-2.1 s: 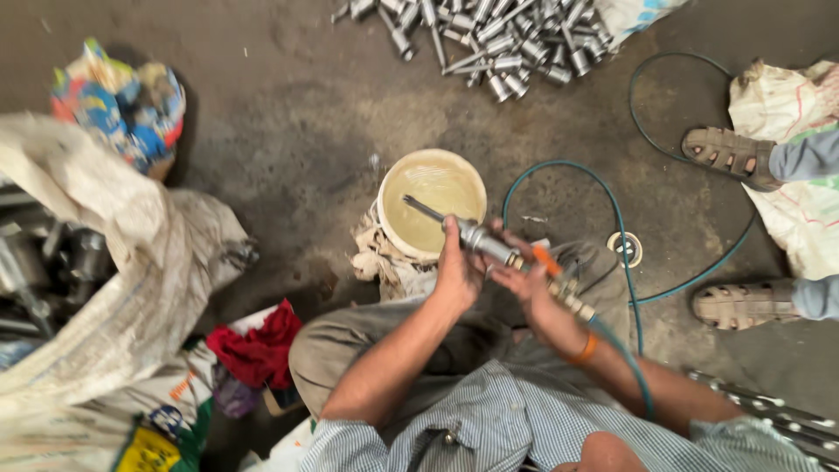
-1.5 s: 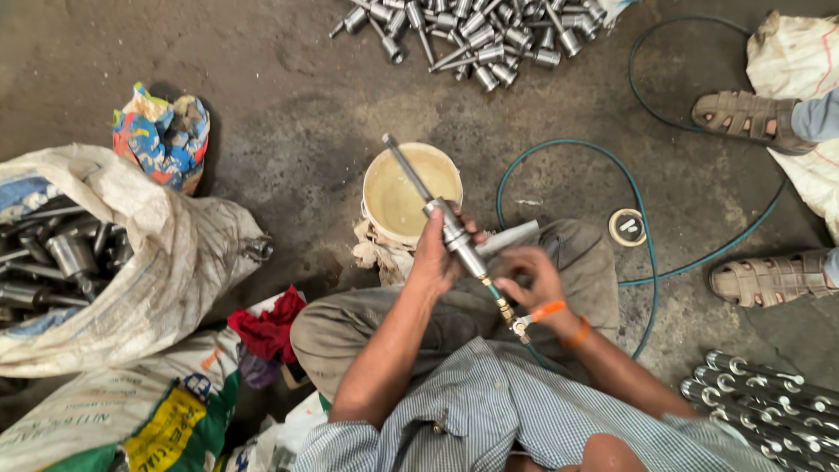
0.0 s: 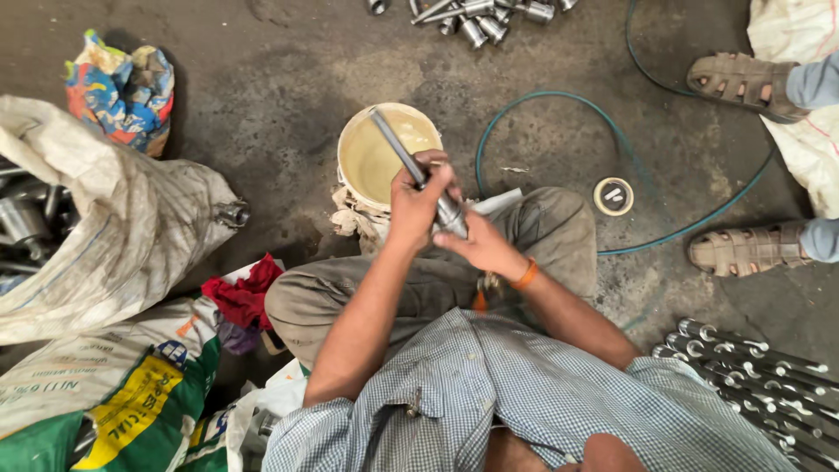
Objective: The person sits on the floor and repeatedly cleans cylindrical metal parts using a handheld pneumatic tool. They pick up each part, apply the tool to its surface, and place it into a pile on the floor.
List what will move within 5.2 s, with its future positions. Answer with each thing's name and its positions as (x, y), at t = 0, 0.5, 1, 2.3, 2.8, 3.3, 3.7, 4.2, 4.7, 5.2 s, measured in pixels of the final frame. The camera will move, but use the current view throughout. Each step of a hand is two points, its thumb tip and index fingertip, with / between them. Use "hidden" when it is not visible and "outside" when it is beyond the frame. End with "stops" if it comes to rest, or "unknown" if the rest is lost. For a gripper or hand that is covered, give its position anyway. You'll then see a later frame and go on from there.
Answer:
pneumatic tool with orange valve and blue hose: (472, 249) (481, 245) (484, 252) (508, 218) (506, 205) (506, 198) (503, 194) (502, 191) (498, 207) (448, 267)
steel cylinder part with shaft: (422, 181) (433, 176) (438, 189) (478, 114) outside hidden hidden hidden hidden hidden
left hand: (449, 175)/(444, 157) (449, 197)/(438, 162) (425, 150)/(411, 139) (475, 67)/(465, 62) outside unknown
right hand: (442, 245)/(451, 229) (449, 240)/(453, 217) (453, 251)/(449, 216) (492, 229)/(489, 224) (494, 211)/(493, 211) (497, 204)/(495, 207) (492, 195)/(491, 200) (489, 192)/(496, 201) (481, 213)/(494, 221) (438, 286)/(436, 256)

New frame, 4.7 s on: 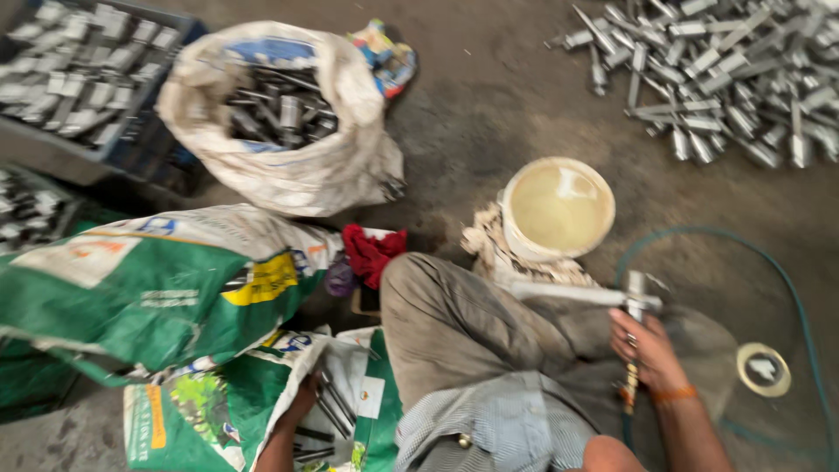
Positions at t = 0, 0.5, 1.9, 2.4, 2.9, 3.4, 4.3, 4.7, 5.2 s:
pneumatic tool with orange valve and blue hose: (634, 317) (566, 343) (578, 326) (580, 329) (590, 310) (655, 316) (620, 328) (600, 307) (588, 300)
steel cylinder part with shaft: hidden (481, 294) (564, 248) (566, 248) (586, 230) (685, 252) (623, 261) (585, 247) (569, 244)
left hand: (331, 371)/(315, 369) (480, 314)/(492, 282) (520, 219)/(540, 188) (592, 248)/(613, 212) (582, 206)/(577, 192) (609, 409)/(628, 384) (612, 297)/(639, 320) (589, 279)/(616, 295) (578, 270)/(599, 288)
right hand: (613, 313)/(623, 328) (549, 354)/(558, 326) (555, 325)/(565, 317) (555, 322)/(558, 309) (561, 301)/(573, 301) (641, 295)/(644, 313) (623, 337)/(611, 340) (583, 351)/(597, 304) (574, 348)/(585, 295)

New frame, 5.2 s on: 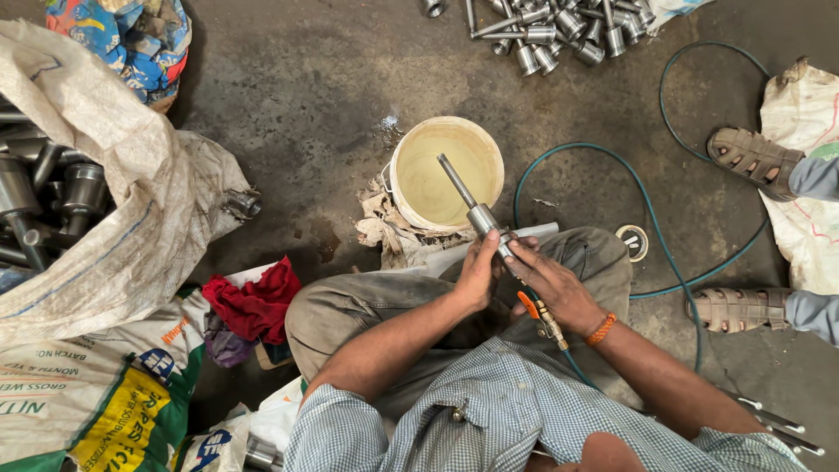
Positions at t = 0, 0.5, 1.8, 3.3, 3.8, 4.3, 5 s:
pneumatic tool with orange valve and blue hose: (510, 258) (510, 258) (546, 229) (509, 195) (507, 193) (504, 191) (510, 266)
steel cylinder part with shaft: (473, 207) (472, 207) (477, 193) (449, 177) (448, 177) (445, 175) (460, 197)
left hand: (491, 231)/(513, 240) (489, 230)/(513, 239) (497, 230)/(514, 217) (487, 219)/(491, 192) (485, 218)/(491, 193) (482, 216)/(487, 189) (469, 201)/(486, 215)
right hand: (514, 311)/(508, 257) (514, 310)/(507, 256) (582, 234)/(538, 213) (539, 184)/(503, 184) (535, 184)/(500, 183) (530, 182)/(497, 182) (518, 306)/(533, 265)

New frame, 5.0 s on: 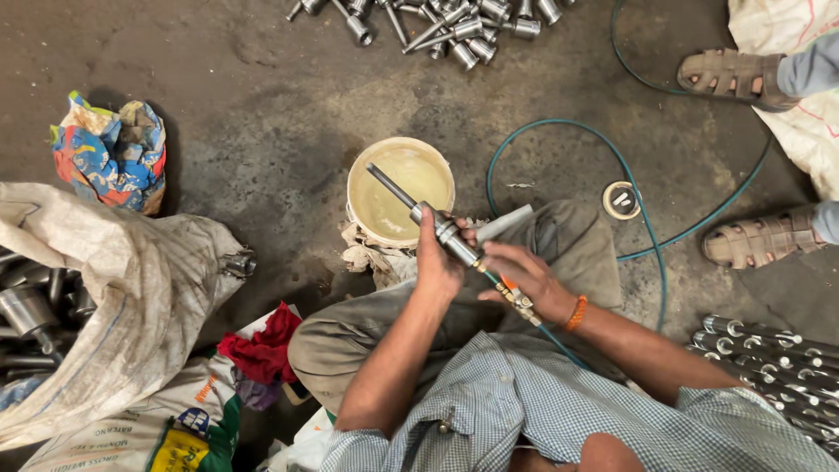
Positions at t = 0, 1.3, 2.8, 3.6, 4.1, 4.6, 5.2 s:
pneumatic tool with orange valve and blue hose: (473, 260) (497, 264) (496, 279) (500, 262) (511, 221) (513, 217) (524, 151)
steel cylinder part with shaft: (414, 207) (452, 206) (456, 227) (455, 186) outside hidden hidden
left hand: (422, 209)/(445, 217) (466, 189)/(467, 186) (431, 190)/(426, 175) (450, 123)/(424, 136) outside (415, 15)/(414, 9) (342, 457)/(336, 456)
right hand: (486, 296)/(489, 255) (474, 269)/(475, 252) (471, 288)/(467, 269) (483, 273)/(474, 249) (495, 230)/(501, 228) (497, 222)/(511, 228) (508, 145)/(518, 156)

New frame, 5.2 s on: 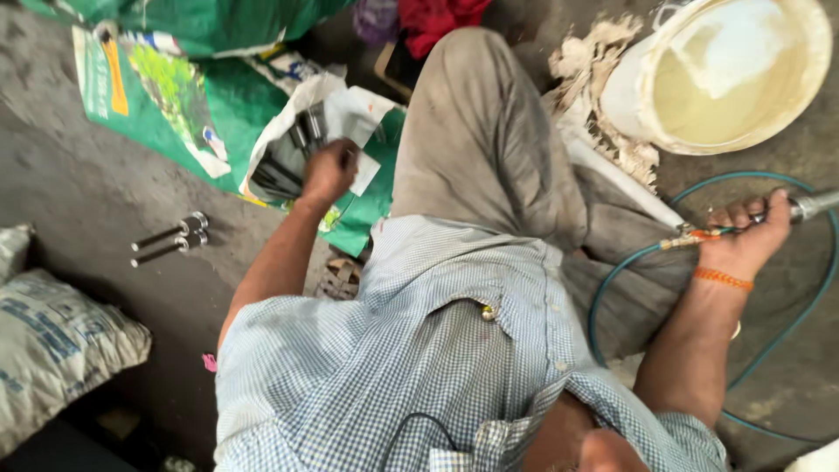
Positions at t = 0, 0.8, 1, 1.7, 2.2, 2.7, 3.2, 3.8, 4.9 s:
pneumatic tool with orange valve and blue hose: (773, 214) (745, 221) (757, 228) (623, 198) (647, 212) (616, 219) (640, 195) (627, 215) (696, 271)
steel cylinder part with shaft: hidden (315, 161) (318, 129) (666, 76) (725, 103) (696, 118) (714, 95) (720, 116) (818, 234)
left hand: (354, 148)/(352, 142) (328, 161)/(318, 131) (339, 118)/(325, 78) (694, 109)/(683, 119) (708, 50)/outside (690, 52)/outside (725, 47)/(731, 18) (780, 91)/(805, 105) (647, 274)/(630, 272)
right hand: (778, 190)/(761, 209) (759, 191)/(752, 203) (756, 203)/(747, 215) (606, 175)/(658, 158) (627, 178)/(653, 174) (596, 199)/(607, 191) (618, 175)/(654, 166) (618, 192)/(626, 194) (706, 243)/(694, 256)

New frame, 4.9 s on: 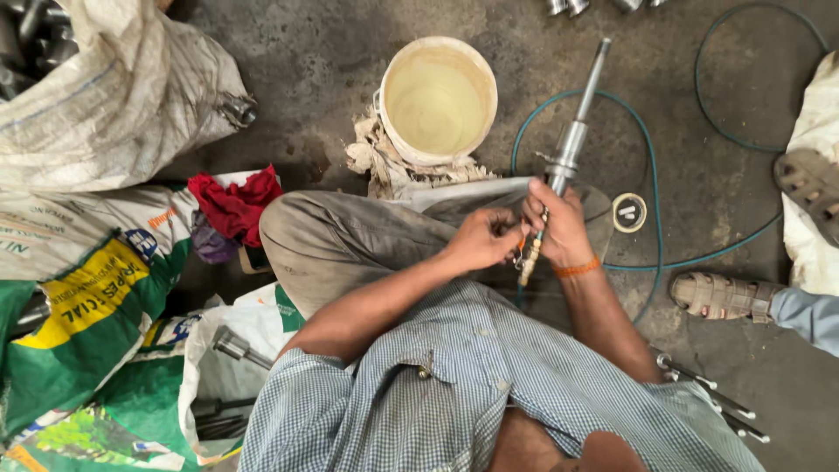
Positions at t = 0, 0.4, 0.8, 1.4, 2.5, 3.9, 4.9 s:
pneumatic tool with orange valve and blue hose: (549, 203) (525, 212) (492, 181) (492, 178) (513, 154) (490, 130) (488, 125)
steel cylinder part with shaft: (578, 123) (518, 134) (477, 95) (454, 114) (454, 109) (437, 103) (435, 103)
left hand: (526, 233)/(518, 240) (519, 166)/(541, 184) (476, 116)/(511, 142) (470, 143)/(494, 150) (470, 147)/(493, 145) (462, 140)/(481, 130) (460, 136)/(478, 128)
right hand: (535, 182)/(540, 195) (507, 209)/(508, 212) (486, 207)/(499, 164) (480, 215)/(488, 159) (536, 164)/(512, 137) (516, 127)/(491, 118) (510, 120)/(489, 115)

